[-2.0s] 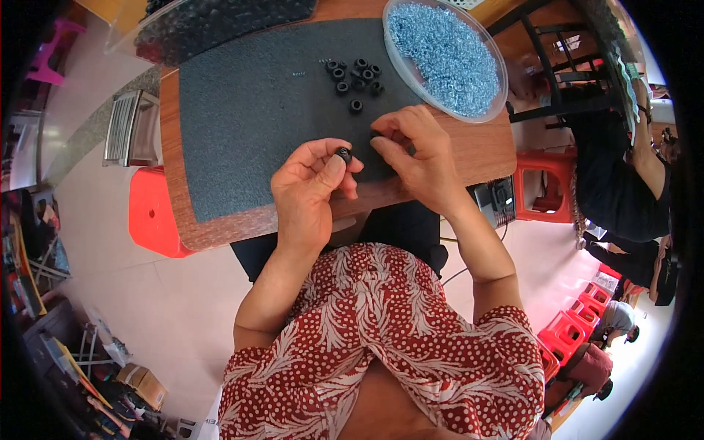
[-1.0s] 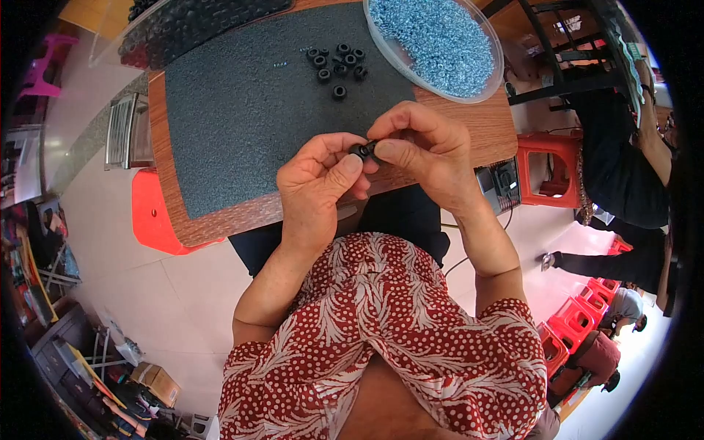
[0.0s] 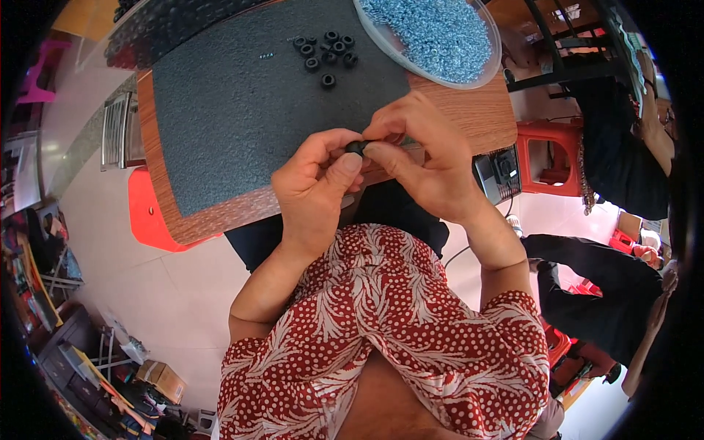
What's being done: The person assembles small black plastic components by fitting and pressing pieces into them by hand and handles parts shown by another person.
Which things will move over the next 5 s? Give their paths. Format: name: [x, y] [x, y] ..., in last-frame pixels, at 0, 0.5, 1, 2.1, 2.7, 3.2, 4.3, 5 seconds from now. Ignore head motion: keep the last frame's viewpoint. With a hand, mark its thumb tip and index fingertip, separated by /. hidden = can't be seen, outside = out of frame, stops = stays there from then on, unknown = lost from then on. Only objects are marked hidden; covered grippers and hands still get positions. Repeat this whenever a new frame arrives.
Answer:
black round plastic housing: [354, 147] [361, 154] [364, 154] [368, 158] [371, 156] [370, 158] [372, 159] [374, 152]
small black plastic plunger: [364, 145] [371, 152] [378, 153] [379, 158] [385, 158] [382, 157] [381, 159] [388, 152]
left hand: [355, 155]/[355, 136] [360, 163]/[357, 141] [364, 162]/[366, 137] [367, 164]/[368, 142] [371, 160]/[374, 139] [369, 163]/[372, 142] [373, 167]/[374, 148] [371, 154]/[379, 140]
right hand: [376, 148]/[380, 137] [383, 158]/[384, 144] [387, 158]/[387, 137] [391, 164]/[395, 150] [397, 161]/[394, 144] [394, 161]/[392, 146] [393, 161]/[397, 153] [402, 152]/[405, 143]

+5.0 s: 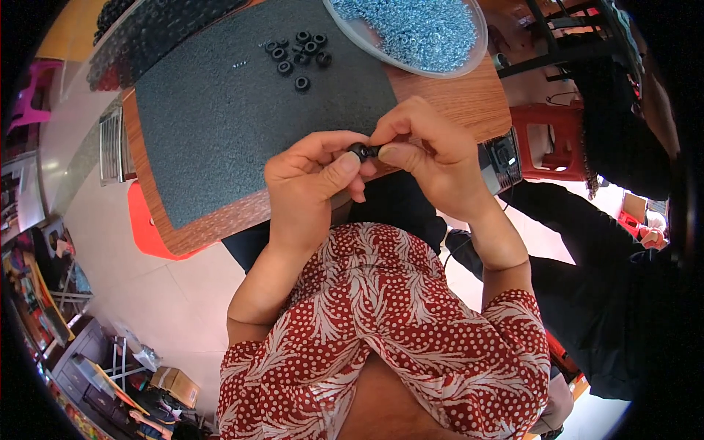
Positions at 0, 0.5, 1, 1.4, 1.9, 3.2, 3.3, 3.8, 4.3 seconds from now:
black round plastic housing: [357, 152] [359, 149] [359, 151] [359, 152] [360, 155] [373, 136] [376, 135] [382, 137] [382, 137]
left hand: [354, 154]/[362, 139] [356, 153]/[363, 135] [357, 156]/[363, 137] [358, 158]/[362, 139] [359, 160]/[365, 144] [380, 142]/[386, 127] [377, 139]/[380, 125] stops
right hand: [386, 150]/[388, 140] [386, 146]/[384, 136] [380, 150]/[381, 140] [380, 153]/[386, 142] [380, 154]/[381, 146] [393, 139]/[392, 125] [392, 139]/[392, 125] [397, 140]/[401, 125] [397, 140]/[402, 127]

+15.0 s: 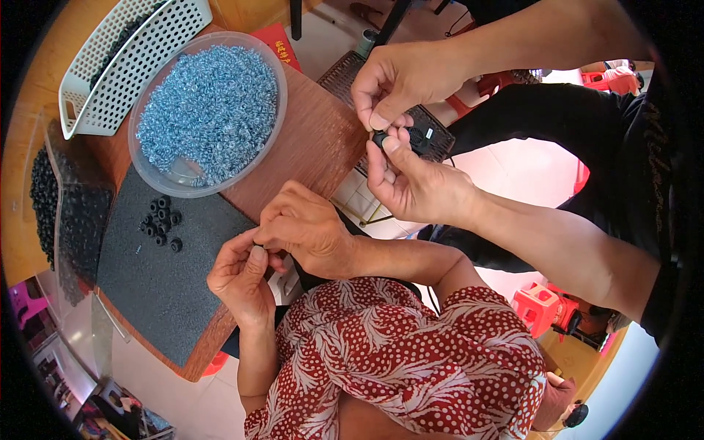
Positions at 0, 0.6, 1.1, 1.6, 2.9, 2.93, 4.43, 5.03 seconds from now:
left hand: [260, 246]/[256, 230] [261, 246]/[257, 230] [258, 245]/[256, 231] [257, 244]/[256, 231] [259, 244]/[256, 229] [259, 243]/[257, 229] [250, 252]/[257, 245] [234, 254]/[243, 249]
right hand: [273, 241]/[266, 237] [272, 243]/[266, 236] [271, 241]/[266, 241] [272, 241]/[267, 241] [269, 243]/[267, 241] [270, 243]/[267, 240] [264, 253]/[251, 248] [256, 261]/[246, 247]

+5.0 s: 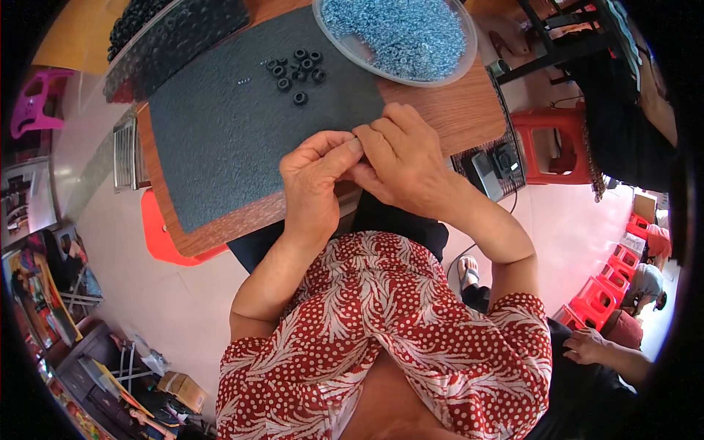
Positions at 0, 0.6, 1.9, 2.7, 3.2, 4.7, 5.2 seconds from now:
black round plastic housing: [284, 84] [284, 84] hidden [276, 125] [247, 129] [252, 158] [269, 170]
small metal spring: [265, 62] [265, 62] [265, 62] [265, 62] [277, 39] [244, 155] hidden
left hand: [350, 139]/[359, 141] [345, 138]/[365, 161] [289, 99]/[286, 82] [279, 126]/[279, 110] [244, 129]/[254, 118] [245, 159]/[254, 140] [260, 168]/[272, 150]
right hand: [359, 163]/[367, 140] [361, 161]/[372, 149] [353, 23]/[356, 19] [294, 126]/[286, 115] [287, 33]/[282, 32] [271, 149]/[266, 139] [296, 175]/[270, 163]

